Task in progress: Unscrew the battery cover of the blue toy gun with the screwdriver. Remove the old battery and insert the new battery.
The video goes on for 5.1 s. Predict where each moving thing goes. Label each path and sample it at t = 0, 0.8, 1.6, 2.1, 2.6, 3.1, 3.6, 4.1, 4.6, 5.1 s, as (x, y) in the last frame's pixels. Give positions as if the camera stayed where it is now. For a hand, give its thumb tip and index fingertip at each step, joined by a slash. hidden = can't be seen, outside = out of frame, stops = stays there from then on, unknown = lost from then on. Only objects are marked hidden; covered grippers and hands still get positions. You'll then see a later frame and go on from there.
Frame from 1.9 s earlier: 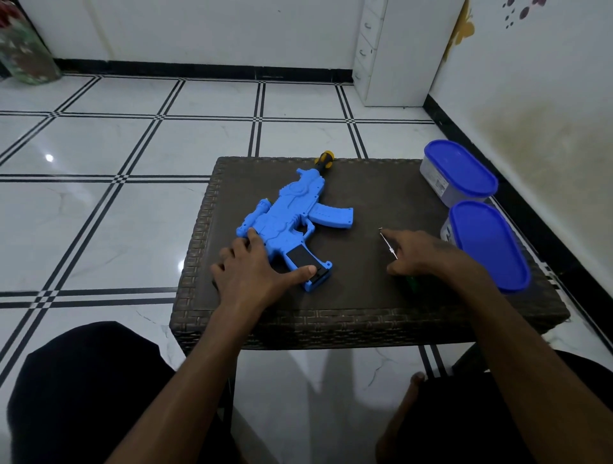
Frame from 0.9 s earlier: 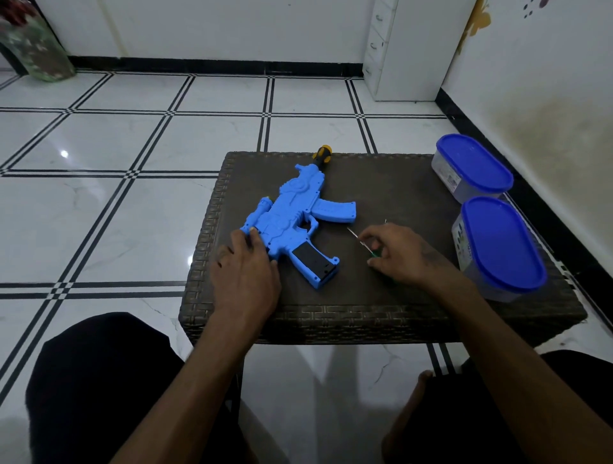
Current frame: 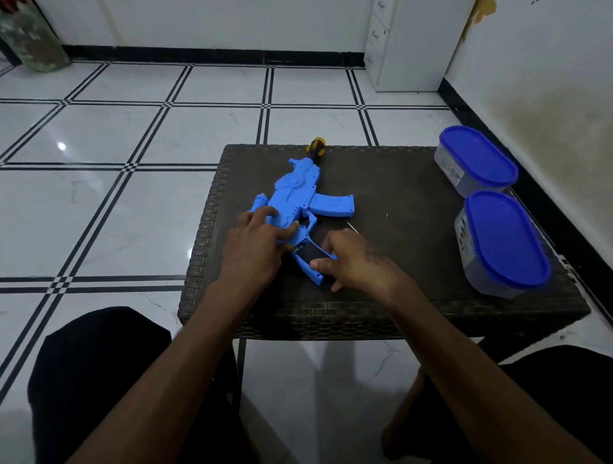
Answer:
green-handled screwdriver: (352, 228) (352, 228) (374, 252) (378, 224) (350, 226) (341, 220) (339, 222) (379, 258) (366, 231) hidden
black battery cover: (311, 255) (355, 257) (351, 260) stops
left hand: (288, 242)/(294, 220) (281, 249)/(289, 217) (280, 251)/(289, 219) (293, 260)/(303, 242) (291, 260)/(301, 242) (290, 259)/(301, 242) (290, 262)/(302, 245) (292, 260)/(306, 243) (293, 257)/(301, 227) (293, 258)/(295, 234)
right hand: (308, 261)/(326, 258) (356, 265)/(354, 248) (381, 272)/(386, 249) (392, 221)/(393, 215) (360, 197)/(355, 195) (343, 195)/(339, 189) (330, 226)/(331, 212) (386, 252)/(399, 244) (342, 226)/(354, 217) (319, 266)/(317, 238)

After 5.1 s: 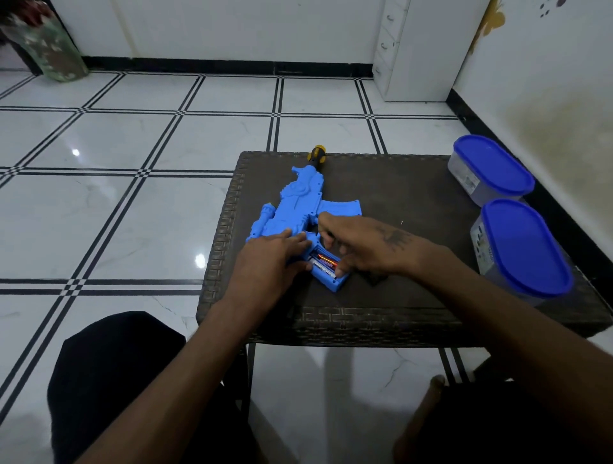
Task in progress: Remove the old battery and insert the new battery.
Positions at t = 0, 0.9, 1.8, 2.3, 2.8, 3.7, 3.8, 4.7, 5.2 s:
green-handled screwdriver: hidden hidden hidden hidden (409, 221) (414, 220) (393, 216) (352, 230) (355, 238)
red battery: (327, 259) (327, 259) (330, 261) (332, 258) (388, 230) (399, 222) stops
left hand: (310, 264)/(311, 240) (309, 265)/(313, 241) (311, 263)/(309, 249) (310, 262)/(309, 246) (313, 273)/(323, 231) (322, 267)/(325, 227) (321, 263)/(319, 226) (322, 251)/(317, 225) (323, 251)/(318, 223)
right hand: (337, 272)/(335, 244) (345, 273)/(347, 249) (335, 267)/(349, 255) (336, 261)/(344, 251) (395, 231)/(401, 225) (406, 195)/(409, 190) (395, 194)/(398, 186) (342, 231)/(345, 228) (341, 244)/(341, 225)

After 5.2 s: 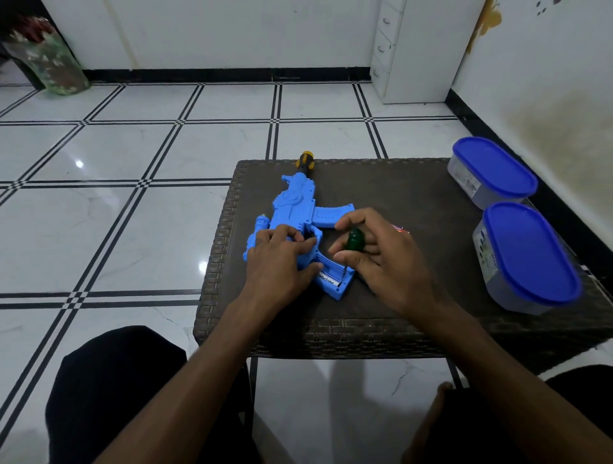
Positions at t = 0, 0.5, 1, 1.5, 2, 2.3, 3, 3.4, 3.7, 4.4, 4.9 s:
green-handled screwdriver: (352, 248) (349, 250) (354, 230) (360, 240) (391, 268) (366, 246) (382, 257) (359, 251) (346, 247) (365, 242) (414, 232)
white battery: (329, 278) (329, 278) (329, 278) (329, 278) (329, 278) (329, 278) (329, 278) (329, 278) (324, 277) (335, 263) (393, 239)
left hand: (321, 260)/(316, 232) (323, 260)/(316, 234) (321, 262)/(317, 232) (323, 261)/(317, 232) (322, 262)/(317, 233) (322, 262)/(317, 232) (322, 261)/(316, 232) (313, 272)/(316, 237) (313, 271)/(317, 235) (313, 271)/(317, 235) (313, 272)/(302, 231)
right hand: (339, 255)/(338, 235) (332, 260)/(335, 260) (343, 229)/(342, 238) (347, 241)/(345, 248) (394, 256)/(385, 260) (354, 244)/(351, 251) (370, 251)/(365, 255) (343, 276)/(350, 262) (334, 286)/(329, 265) (343, 261)/(361, 255) (399, 243)/(406, 234)

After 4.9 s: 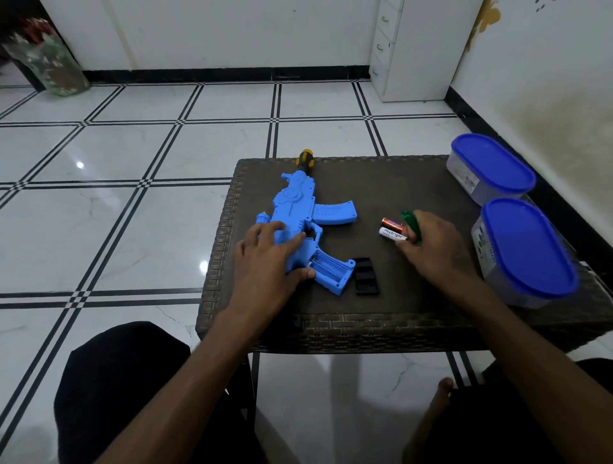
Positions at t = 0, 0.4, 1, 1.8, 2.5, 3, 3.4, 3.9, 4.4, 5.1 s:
blue toy gun: (292, 212) (293, 212) (290, 199) (289, 212) stops
green-handled screwdriver: (413, 228) (402, 223) (388, 224) (353, 223) (344, 228) (346, 234) (339, 235) (328, 221) (341, 214) (332, 240)
left hand: (314, 267)/(302, 228) (299, 267)/(280, 220) (288, 258)/(282, 212) (314, 277)/(307, 267) (289, 269)/(297, 257) (321, 279)/(311, 271) (296, 271)/(304, 256) (301, 274)/(302, 262) (302, 274)/(303, 257) (297, 271)/(303, 244)
right hand: (399, 239)/(405, 230) (388, 229)/(398, 227) (368, 217)/(380, 239) (345, 217)/(347, 219) (337, 223)/(338, 223) (340, 235)/(338, 231) (333, 231)/(331, 233) (324, 205)/(322, 215) (340, 194)/(337, 202) (314, 264)/(326, 251)

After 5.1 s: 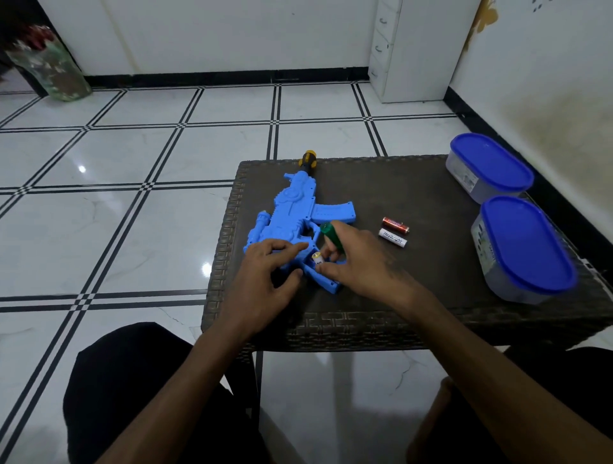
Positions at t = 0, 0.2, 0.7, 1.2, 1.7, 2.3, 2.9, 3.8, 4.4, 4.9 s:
green-handled screwdriver: (334, 239) (380, 216) (400, 236) (421, 235) (442, 230) (434, 241) (452, 261) stops
white battery with yellow tip: (319, 260) (355, 237) (402, 256) (405, 253) stops
blue oval lid: (491, 162) (491, 162) (491, 162) (491, 162) (491, 162) (491, 162) (488, 148) (477, 157) (484, 148) (438, 119)
left hand: (300, 270)/(306, 244) (313, 279)/(306, 247) (314, 280)/(310, 247) (313, 278)/(310, 245) (314, 281)/(311, 247) (314, 280)/(311, 246) (368, 208)/(377, 191) (464, 187)/(435, 169) (465, 184)/(432, 168) (419, 125)/(417, 155)
right hand: (316, 263)/(328, 251) (351, 232)/(368, 223) (393, 254)/(398, 234) (404, 251)/(412, 241) (432, 240)/(436, 220) (433, 248)/(438, 234) (475, 172)/(507, 162) (472, 161)/(492, 171) (475, 152)/(507, 153) (494, 149)/(488, 156)

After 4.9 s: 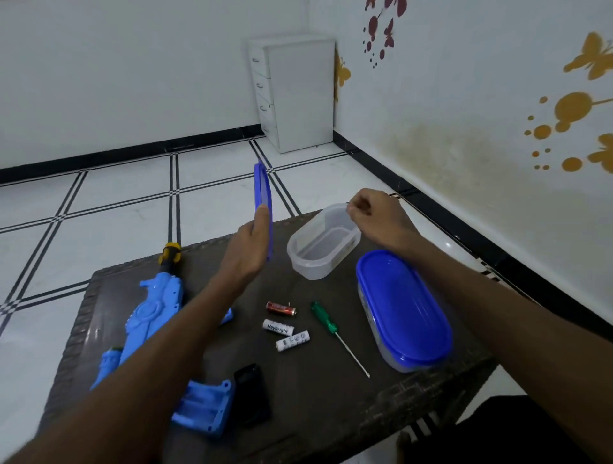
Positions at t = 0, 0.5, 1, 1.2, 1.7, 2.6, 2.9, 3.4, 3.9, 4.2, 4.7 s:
red battery: (281, 309) (275, 308) (271, 311) (272, 310) (328, 228) hidden hidden hidden hidden hidden hidden
white battery: (278, 328) (278, 328) (263, 325) (262, 321) (318, 235) hidden hidden hidden hidden hidden hidden
white battery with yellow tip: (293, 341) (293, 341) (293, 341) (293, 341) (293, 341) (287, 348) (293, 281) hidden hidden hidden hidden
clear plastic container: (324, 243) (301, 262) (301, 262) (301, 262) (301, 262) (301, 262) (301, 262) (330, 250) (349, 250) (349, 251) (334, 258)
blue oval lid: (263, 209) (181, 257) (163, 274) (164, 274) (168, 272) (199, 271) (211, 267) (300, 235) (335, 227) (335, 227) (328, 231)
left hand: (266, 204)/(278, 230) (184, 270)/(192, 279) (166, 286)/(158, 268) (167, 287)/(162, 271) (170, 285)/(160, 267) (201, 283)/(188, 267) (213, 276)/(199, 263) (303, 247)/(275, 229) (342, 249)/(312, 217) (343, 249)/(314, 219) (307, 229)/(299, 226)
right hand: (352, 206)/(350, 212) (265, 323)/(267, 307) (264, 333)/(266, 311) (264, 330)/(262, 306) (316, 244)/(320, 230) (290, 350)/(286, 337) (290, 284)/(295, 277) (353, 205)/(346, 207) (356, 212)/(356, 208) (357, 215)/(356, 212) (348, 215)/(362, 221)

